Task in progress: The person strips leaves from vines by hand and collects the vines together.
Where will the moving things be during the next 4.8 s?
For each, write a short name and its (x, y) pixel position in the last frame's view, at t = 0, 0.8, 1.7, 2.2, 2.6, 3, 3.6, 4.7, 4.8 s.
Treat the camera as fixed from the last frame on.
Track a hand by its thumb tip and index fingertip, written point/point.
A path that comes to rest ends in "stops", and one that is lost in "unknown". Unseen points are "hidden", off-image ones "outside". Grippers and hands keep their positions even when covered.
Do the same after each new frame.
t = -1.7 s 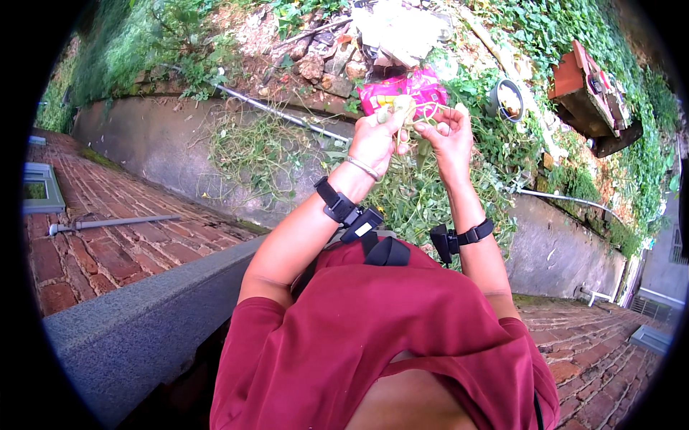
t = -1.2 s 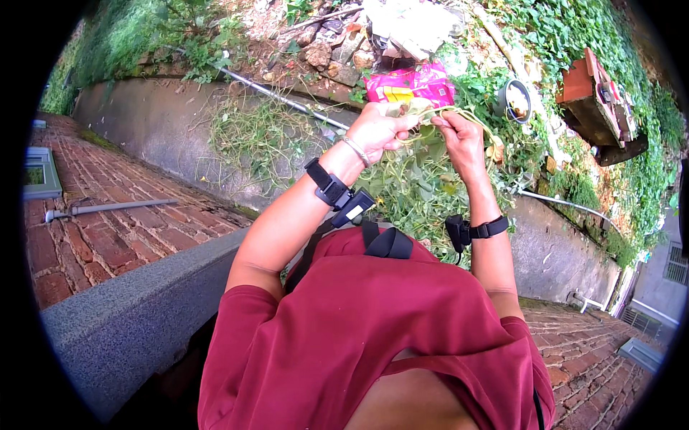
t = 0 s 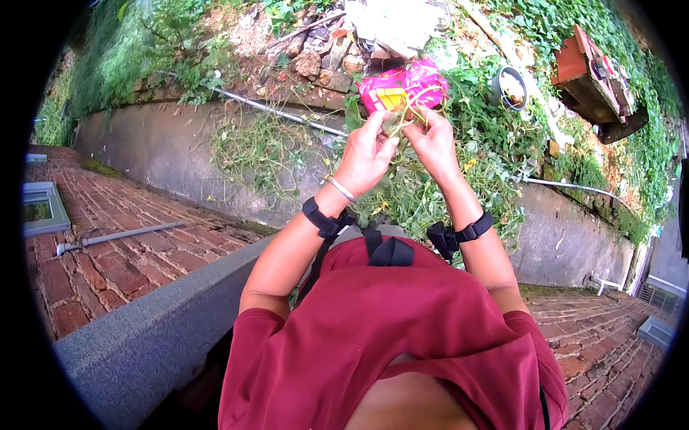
bunch of leafy vine stalks: (424, 125) (461, 156) (463, 175) (450, 175) (449, 182) (431, 181) (437, 201) (497, 198) (496, 195)
long leafy vine: (404, 111) (405, 108) (412, 106) (441, 150) (436, 157) (413, 157) (395, 156) (233, 155) (230, 110)
left hand: (406, 144)/(395, 118) (343, 120)/(353, 124) (360, 111)/(366, 117) (418, 158)/(426, 174) (417, 175)/(415, 176) (411, 171)/(411, 178) (383, 160)/(382, 168) (246, 121)/(215, 110) (242, 115)/(212, 108)
right hand: (409, 121)/(407, 113) (480, 118)/(468, 132) (453, 145)/(445, 149) (432, 162)/(418, 150) (444, 148)/(438, 145) (418, 161)/(415, 164) (432, 183)/(432, 187) (505, 168)/(499, 176) (501, 165)/(493, 172)

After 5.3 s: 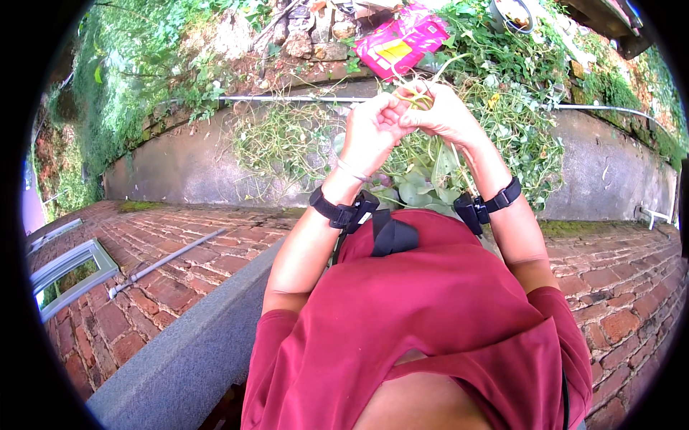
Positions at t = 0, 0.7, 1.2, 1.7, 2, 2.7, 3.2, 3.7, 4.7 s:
bunch of leafy vine stalks: (433, 140) (483, 125) (448, 135) (466, 128) (437, 153) (424, 175) (417, 170) (387, 184) (382, 136)
short green vine stem: (409, 95) (416, 121) (425, 86) (395, 129) (395, 143) (375, 129) (362, 98) (319, 92) hidden
left hand: (408, 121)/(406, 109) (410, 127)/(404, 136) (414, 118)/(415, 113) (394, 127)/(398, 132) (404, 120)/(408, 125) (379, 107)/(384, 113) (356, 108)/(367, 109) (316, 113)/(328, 108) (390, 154)/(362, 114)
right hand: (401, 119)/(400, 99) (473, 84)/(475, 102) (423, 115)/(421, 108) (447, 107)/(448, 108) (415, 134)/(416, 126) (394, 167)/(391, 163) (397, 139)/(399, 143) (365, 159)/(363, 167) (374, 116)/(372, 119)

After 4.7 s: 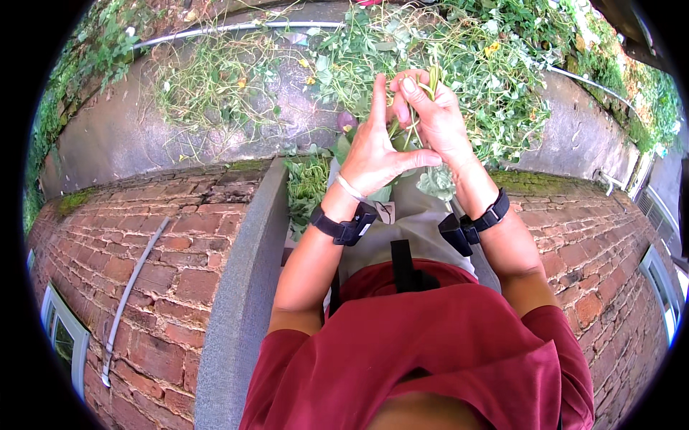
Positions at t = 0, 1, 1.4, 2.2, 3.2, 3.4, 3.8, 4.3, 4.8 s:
bunch of leafy vine stalks: (418, 124) (317, 211) hidden hidden hidden hidden hidden hidden hidden
long leafy vine: hidden hidden hidden (369, 7) (482, 148) (459, 122) (483, 114) (457, 88) (498, 109)
left hand: (433, 160)/(377, 75) (319, 222)/(302, 213) (307, 214)/(298, 212) (366, 187)/(368, 155) (467, 154)/(465, 150) (463, 142)/(454, 148) (507, 121)/(500, 152) (515, 122)/(508, 152) (508, 119)/(512, 127)
right hand: (404, 86)/(396, 88) (415, 121)/(412, 120) (436, 108)/(435, 108) (383, 17)/(376, 5) (507, 165)/(512, 153) (505, 132)/(502, 130) (497, 110)/(487, 71) (514, 102)/(507, 108) (498, 105)/(484, 107)

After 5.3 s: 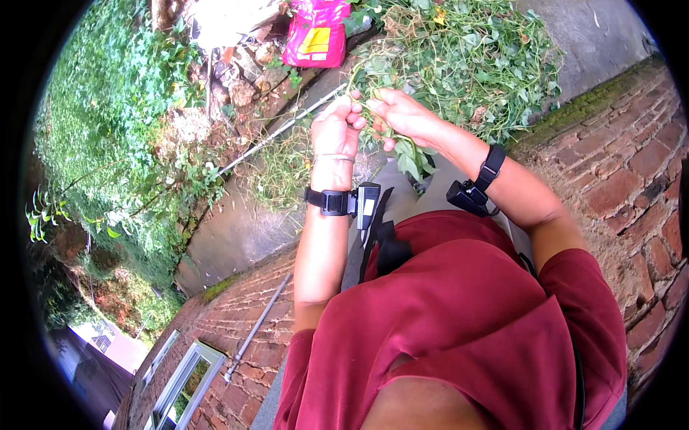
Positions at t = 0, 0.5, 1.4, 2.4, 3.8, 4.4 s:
long leafy vine: (358, 99) (366, 81) (317, 129) (236, 163) hidden hidden
bunch of leafy vine stalks: (407, 148) (426, 100) (455, 98) outside (355, 137) (414, 62)
thin leafy vine: hidden hidden hidden hidden (181, 167) (276, 159)
left hand: (347, 99)/(356, 95) (346, 103)/(357, 100) (267, 185)/(279, 183) (189, 275)/(193, 267) (171, 187)/(181, 167) (244, 199)/(261, 199)
right hand: (369, 103)/(369, 112) (402, 79)/(404, 87) (442, 82)/(444, 80) outside (308, 190)/(283, 153) (372, 71)/(382, 61)

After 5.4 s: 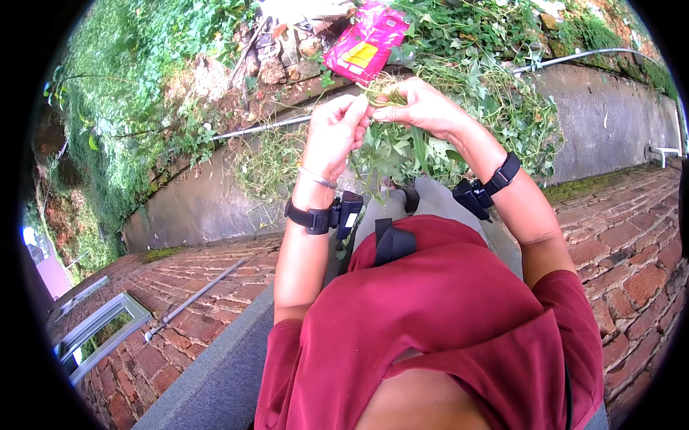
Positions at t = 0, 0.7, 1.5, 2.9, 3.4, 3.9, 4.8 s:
bunch of leafy vine stalks: (407, 124) (406, 146) (417, 180) (468, 117) (414, 174) (436, 191) (421, 134)
thin leafy vine: (366, 107) (381, 115) (379, 190) (367, 186) (383, 140) (363, 149) hidden
left hand: (364, 99)/(373, 111) (369, 88)/(353, 89) (376, 183)/(383, 183) (364, 167)/(373, 178) (377, 135)/(389, 137) (365, 146)/(372, 153) (365, 217)/(372, 227)
right hand: (375, 117)/(377, 112) (386, 116)/(385, 115) (390, 180)/(389, 180) (447, 88)/(450, 100) (390, 170)/(395, 164) (420, 186)/(416, 187) (387, 146)/(381, 134)

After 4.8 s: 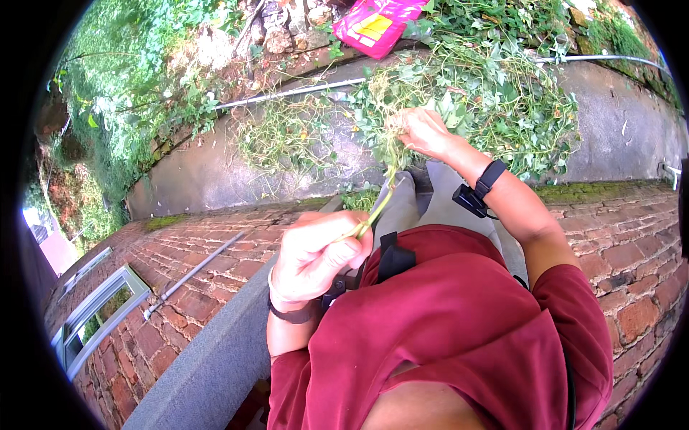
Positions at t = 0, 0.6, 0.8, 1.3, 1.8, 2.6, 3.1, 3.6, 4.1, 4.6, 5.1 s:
bunch of leafy vine stalks: (431, 124) (442, 65) (493, 27) (562, 25) (505, 97) (406, 82) (405, 76) (413, 126) (422, 126) (392, 128) (483, 95)
long vine with dry roots: (390, 172) (398, 106) (397, 86) (413, 56) (378, 52) (81, 117) (185, 87) hidden hidden hidden hidden
vine with broad leaves: hidden hidden hidden hidden hidden hidden hidden (392, 91) (367, 100) (359, 122) (366, 149)
left hand: (352, 244)/(362, 245) (395, 130)/(393, 109) (416, 149)/(418, 134) (346, 84)/(351, 97) (314, 54)/(338, 51) unknown
right hand: (393, 134)/(386, 120) (369, 16)/(351, 25) unknown

